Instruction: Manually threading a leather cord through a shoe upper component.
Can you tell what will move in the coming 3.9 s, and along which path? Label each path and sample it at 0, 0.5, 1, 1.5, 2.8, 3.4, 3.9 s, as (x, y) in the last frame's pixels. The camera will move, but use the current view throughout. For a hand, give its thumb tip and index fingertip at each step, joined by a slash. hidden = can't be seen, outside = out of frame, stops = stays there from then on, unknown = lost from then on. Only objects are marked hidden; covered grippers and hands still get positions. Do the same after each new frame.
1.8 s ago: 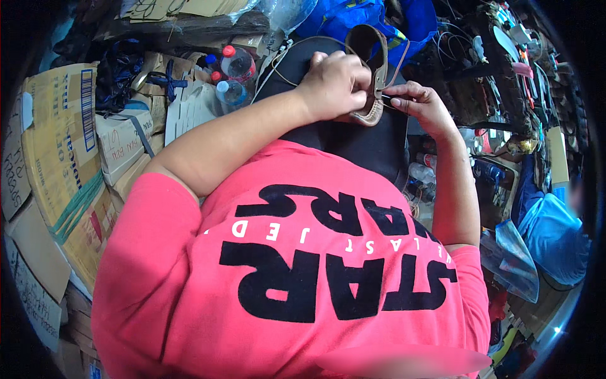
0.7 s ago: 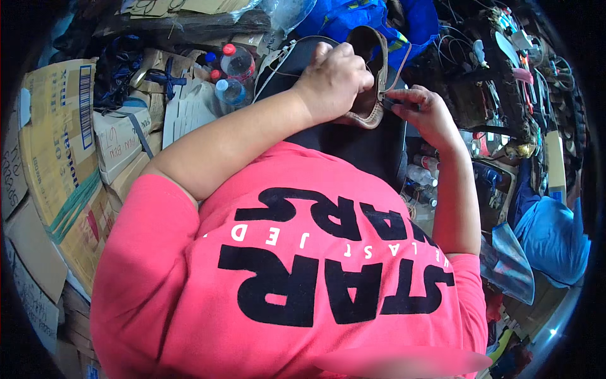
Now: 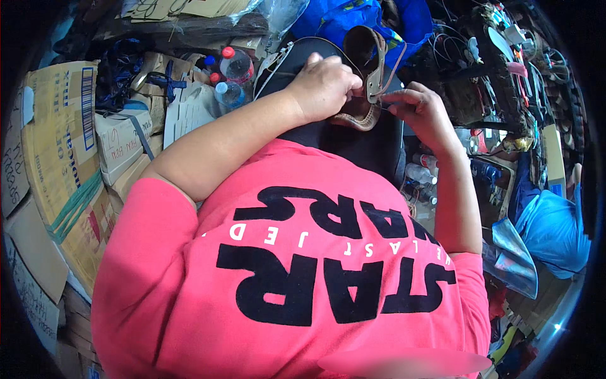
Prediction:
thin tan stitching cord: (284, 70) (289, 66) (288, 69) (289, 75) (349, 82) (364, 66) (366, 65)
left hand: (346, 95)/(352, 94) (357, 92)/(359, 94) (353, 97)/(357, 95) (357, 108)/(358, 99) (334, 84)/(334, 83) (349, 87)/(358, 85) (351, 86)/(360, 84)
right hand: (394, 110)/(388, 99) (388, 106)/(385, 100) (388, 114)/(384, 103) (389, 118)/(385, 108) (395, 102)/(388, 93) (401, 94)/(393, 90) (403, 94)/(396, 90)

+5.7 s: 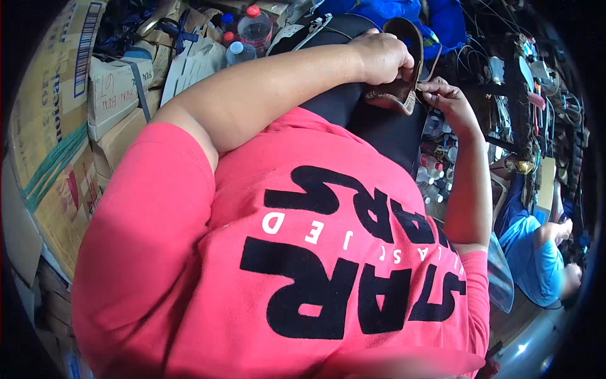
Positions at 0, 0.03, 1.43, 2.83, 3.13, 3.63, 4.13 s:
thin tan stitching cord: (336, 32) (337, 31) (347, 24) (417, 94) (420, 95) (408, 89) (413, 85)
left hand: (397, 77)/(402, 78) (397, 76)/(403, 77) (389, 78)/(395, 75) (378, 79)/(382, 79) (384, 85)/(389, 84) (382, 77)/(386, 77) (370, 70)/(375, 69)
right hand: (424, 97)/(417, 86) (424, 98)/(417, 87) (419, 98)/(415, 86) (420, 99)/(424, 102) (441, 104)/(443, 102) (420, 96)/(415, 89) (471, 121)/(467, 120)

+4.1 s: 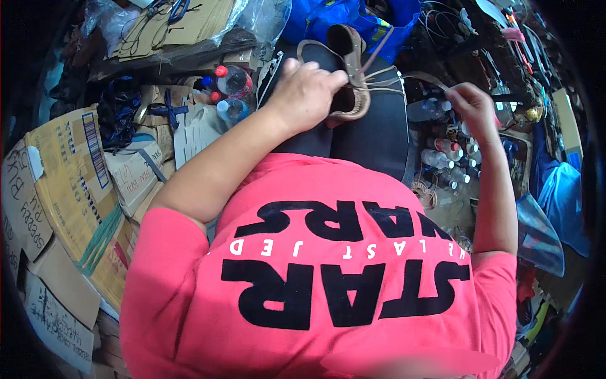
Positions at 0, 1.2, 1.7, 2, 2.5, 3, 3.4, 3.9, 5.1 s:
brown leather shoe upper: (350, 73) (357, 72) (355, 75) (357, 77) (362, 73) (360, 76) (357, 73) (357, 73) (362, 68)
thin tan stitching cord: (388, 81) (326, 49) (329, 53) (327, 53) (336, 55) (338, 89) (381, 92) (387, 94) (325, 80)
left hand: (333, 88)/(338, 85) (349, 95)/(349, 92) (337, 101)/(343, 96) (342, 96)/(347, 94) (353, 90)/(354, 88) (287, 98)/(292, 97) (337, 65)/(343, 86) (191, 65)/(188, 64) (370, 77)/(373, 69)
right hand: (458, 93)/(455, 93) (365, 98)/(353, 62) (357, 103)/(352, 66) (337, 56)/(352, 37) (366, 75)/(368, 79) (365, 74)/(373, 81) (449, 90)/(419, 97) (475, 154)/(476, 154) (386, 90)/(384, 83)

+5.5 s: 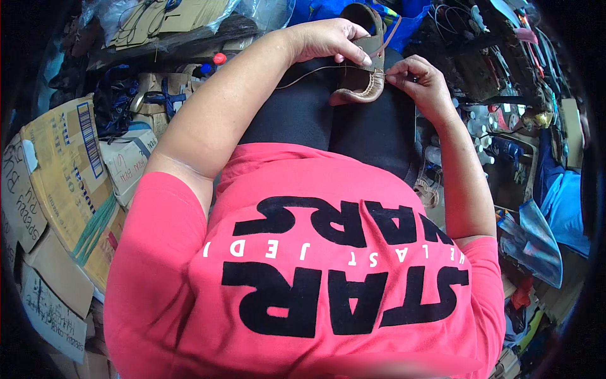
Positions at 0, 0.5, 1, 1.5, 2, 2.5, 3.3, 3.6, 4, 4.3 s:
brown leather shoe upper: (363, 55) (369, 57) (374, 58) (374, 58) (364, 64) (361, 61) (361, 61) (366, 63) (367, 65) (368, 67)
thin tan stitching cord: (320, 69) (320, 72) (319, 69) (318, 70) (318, 74) (396, 83) (396, 102) (402, 98) (405, 104) (380, 96)
left hand: (369, 67)/(375, 56) (366, 74)/(385, 65) (374, 71)/(380, 72) (370, 71)/(379, 74) (361, 77)/(374, 73) (328, 107)/(334, 75) outside/(279, 16) (365, 69)/(365, 40) (363, 85)/(362, 71) (365, 90)/(365, 77)
right hand: (390, 80)/(390, 73) (392, 86)/(390, 78) (395, 89)/(386, 77) (393, 87)/(386, 79) (389, 76)/(380, 75) (447, 90)/(439, 93) (436, 143)/(427, 148) (443, 93)/(445, 76) (509, 86)/(515, 70) (391, 99)/(402, 99)

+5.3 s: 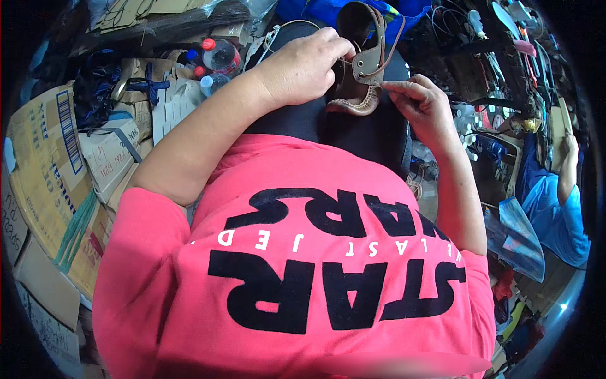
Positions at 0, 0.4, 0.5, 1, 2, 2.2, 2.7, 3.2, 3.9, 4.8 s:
thin tan stitching cord: (345, 62) (328, 38) (331, 49) (369, 63) (364, 56) (362, 56) (359, 53) (338, 35) (366, 84) (387, 89)
left hand: (324, 64)/(347, 53) (276, 32)/(297, 28) (293, 45)/(316, 40) (341, 63)/(353, 62) (343, 67)/(352, 65) (342, 66)/(350, 63) (340, 69)/(350, 64) (359, 81)/(361, 66) (345, 79)/(347, 76) (299, 86)/(293, 74)
right hand: (396, 98)/(388, 86) (398, 91)/(377, 39) (395, 88)/(365, 38) (396, 93)/(390, 60) (390, 96)/(390, 87) (388, 95)/(385, 83) (385, 95)/(380, 82) (380, 90)/(378, 77) (383, 89)/(380, 86) (426, 95)/(418, 92)

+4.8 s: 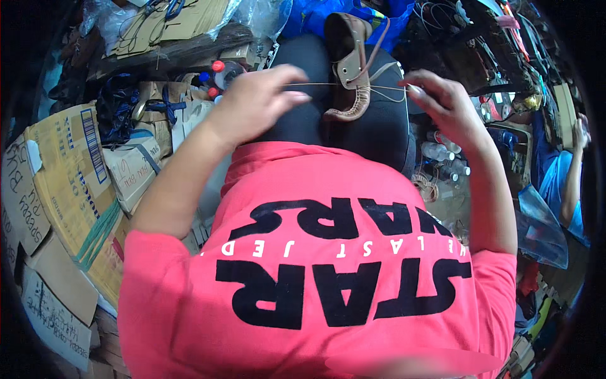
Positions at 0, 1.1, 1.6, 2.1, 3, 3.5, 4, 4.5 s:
brown leather shoe upper: (349, 68) (349, 68) (436, 38) (419, 27) (299, 66) (303, 72) (293, 73) (295, 73)
thin tan stitching cord: (381, 87) (395, 107) (386, 67) (396, 92) (430, 45) (424, 63) (310, 42) (312, 43)
left hand: (299, 94)/(294, 85) (321, 49)/(369, 40) (427, 18)/(423, 1) (407, 25)/outside (288, 36)/(294, 31) (294, 43)/(294, 43) stops
right hand: (419, 87)/(413, 87) (467, 154)/(456, 155) (449, 96)/(464, 80) (428, 43)/(421, 39) unknown

